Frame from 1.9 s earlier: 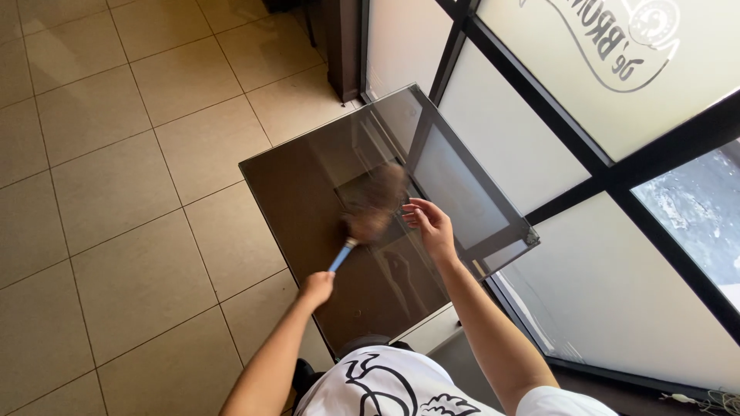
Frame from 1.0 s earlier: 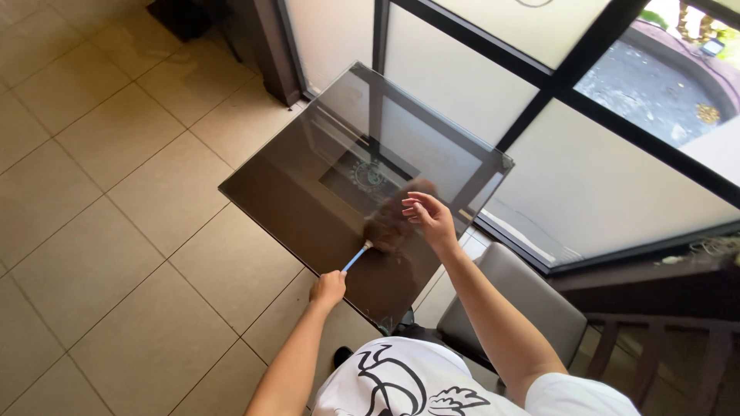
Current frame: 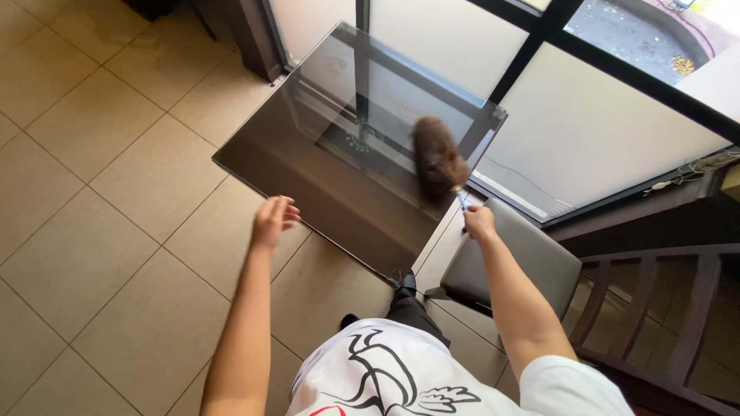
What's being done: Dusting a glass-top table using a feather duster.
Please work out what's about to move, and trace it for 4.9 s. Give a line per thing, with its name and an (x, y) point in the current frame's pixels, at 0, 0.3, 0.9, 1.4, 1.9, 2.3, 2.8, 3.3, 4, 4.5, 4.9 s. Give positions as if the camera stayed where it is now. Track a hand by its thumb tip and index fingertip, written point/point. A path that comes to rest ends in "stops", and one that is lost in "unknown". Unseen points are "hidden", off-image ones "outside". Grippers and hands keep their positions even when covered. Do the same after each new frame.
brown feather duster with blue handle: (444, 170) (390, 188) (405, 150) (430, 105) (317, 177) (405, 78) (347, 158) (379, 168) (376, 203) (429, 160) (445, 165)
left hand: (282, 198)/(292, 203) (273, 191)/(285, 194) (304, 180)/(313, 184) (301, 184)/(309, 185) (305, 186)/(312, 186) (287, 202)/(295, 203) (295, 192)/(304, 194) (308, 184)/(316, 187) (301, 210)/(310, 213) (312, 208)/(321, 210) (353, 198)/(361, 200)
right hand: (458, 214)/(455, 213) (427, 237)/(421, 234) (437, 197)/(432, 194) (458, 153)/(453, 148) (387, 191)/(381, 187) (416, 127)/(417, 129) (418, 177)/(415, 178) (433, 208)/(434, 209) (444, 236)/(445, 235) (459, 215)/(458, 218) (487, 210)/(487, 212)

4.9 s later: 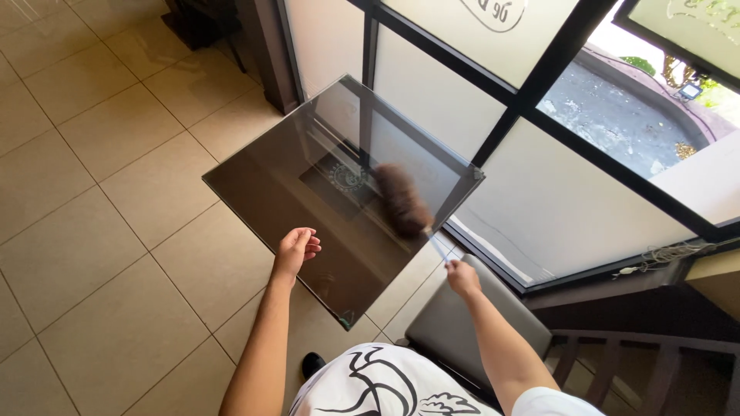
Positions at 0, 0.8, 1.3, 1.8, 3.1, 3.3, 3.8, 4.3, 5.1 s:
brown feather duster with blue handle: (412, 213) (480, 197) (399, 243) (373, 256) (372, 230) (351, 250) (338, 223) (427, 206) (422, 191)
left hand: (306, 230)/(314, 233) (328, 256)/(336, 258) (327, 277)/(335, 277) (333, 286)/(342, 286) (304, 258)/(313, 259) (293, 248)/(302, 249) (256, 239)/(266, 242) (244, 231)/(254, 234) (245, 229)/(255, 231)
right hand: (445, 263)/(446, 265) (482, 254)/(481, 257) (466, 279)/(463, 278) (441, 288)/(442, 291) (425, 274)/(425, 275) (419, 275)/(418, 275) (387, 265)/(389, 267) (422, 259)/(421, 262) (431, 244)/(435, 244)

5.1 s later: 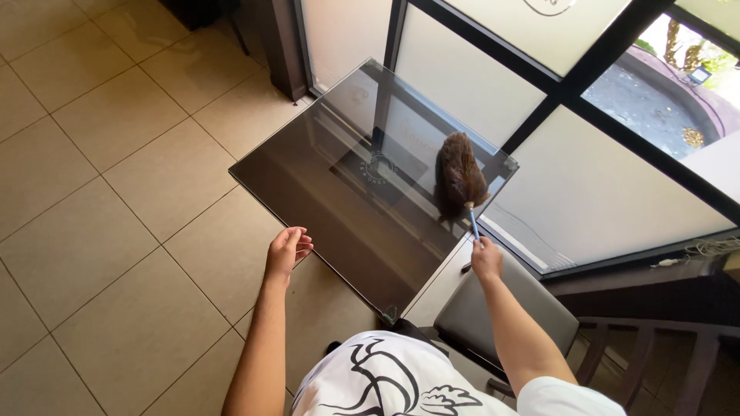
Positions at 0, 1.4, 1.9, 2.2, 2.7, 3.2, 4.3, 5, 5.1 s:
brown feather duster with blue handle: (464, 185) (419, 149) (336, 202) (418, 133) (340, 228) (432, 166) (470, 198) (471, 196) (450, 198)
left hand: (296, 230)/(305, 232) (304, 229)/(312, 229) (307, 225)/(315, 225) (293, 232)/(301, 233) (308, 217)/(317, 218) (311, 219)/(320, 220) (288, 240)/(297, 243) (298, 251)/(307, 253) (305, 250)/(313, 253)
right hand: (474, 240)/(478, 239) (461, 192)/(460, 190) (402, 225)/(400, 222) (446, 179)/(447, 180) (414, 234)/(410, 233) (455, 221)/(452, 222) (476, 256)/(477, 257) (484, 253)/(485, 254) (474, 256)/(474, 255)

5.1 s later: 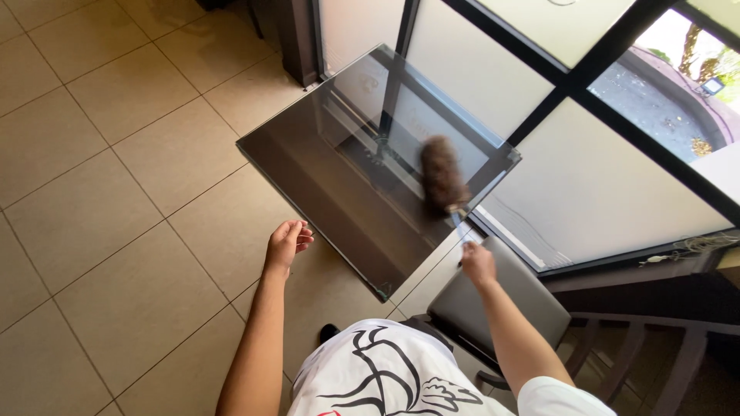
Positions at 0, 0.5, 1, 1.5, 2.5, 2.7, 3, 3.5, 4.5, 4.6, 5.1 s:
brown feather duster with blue handle: (445, 186) (469, 185) (408, 235) (419, 227) (456, 195) (476, 179) (376, 226) (363, 206) (438, 183) (458, 184) (409, 176)
left hand: (298, 222)/(306, 227) (336, 229)/(344, 231) (352, 253)/(360, 254) (358, 261)/(366, 262) (334, 243)/(342, 246) (321, 236)/(330, 239) (304, 223)/(313, 226) (275, 207)/(285, 211) (268, 205)/(278, 209) (270, 205)/(278, 209) (294, 188)/(303, 192)
right hand: (465, 244)/(465, 243) (493, 241)/(492, 240) (485, 259)/(479, 254) (481, 269)/(477, 266) (498, 246)/(495, 246) (482, 240)/(479, 242) (444, 258)/(442, 257) (416, 254)/(416, 252) (442, 243)/(442, 246) (447, 240)/(448, 245) (452, 229)/(451, 231)

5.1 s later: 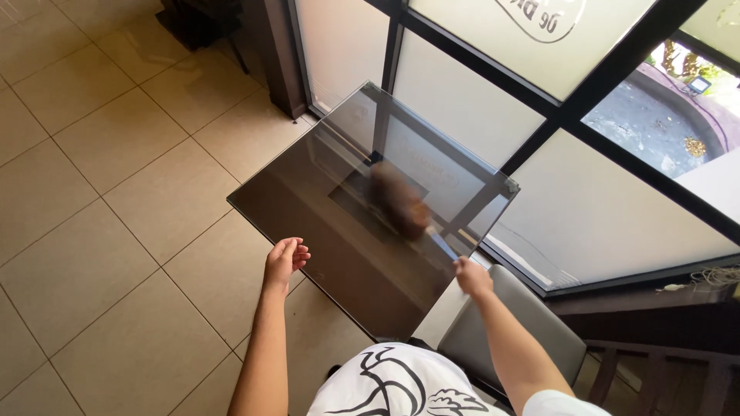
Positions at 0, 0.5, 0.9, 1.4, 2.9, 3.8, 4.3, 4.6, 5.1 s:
brown feather duster with blue handle: (408, 209) (355, 240) (404, 155) (434, 141) (493, 207) (377, 246) (438, 216) (377, 259) (410, 250)
left hand: (292, 240)/(301, 241) (298, 239)/(306, 240) (289, 246)/(297, 245) (294, 241)/(302, 242) (314, 239)/(323, 241) (273, 276)/(283, 278) (279, 289)/(289, 290) (296, 286)/(307, 287) (340, 291)/(349, 291)
right hand: (458, 263)/(456, 264) (433, 250)/(431, 248) (432, 207)/(432, 209) (440, 195)/(441, 198) (484, 266)/(485, 274) (431, 298)/(433, 303) (454, 274)/(455, 288) (446, 290)/(449, 294) (475, 291)/(476, 297)

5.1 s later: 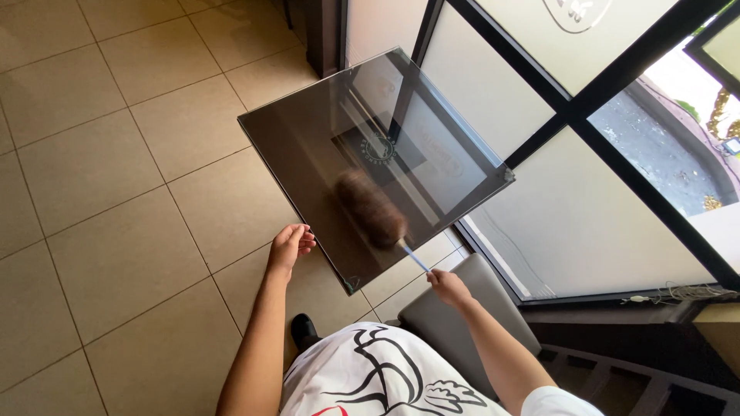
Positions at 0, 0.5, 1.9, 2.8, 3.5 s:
brown feather duster with blue handle: (382, 218) (451, 194) (419, 204) (399, 233) (396, 223)
left hand: (300, 226)/(308, 230) (304, 251)/(312, 254) (311, 268)/(319, 269) (315, 266)/(323, 267) (321, 264)/(329, 266)
right hand: (431, 271)/(432, 278) (458, 255)/(458, 263) (447, 261)/(450, 267) (461, 275)/(463, 276) (451, 267)/(453, 271)

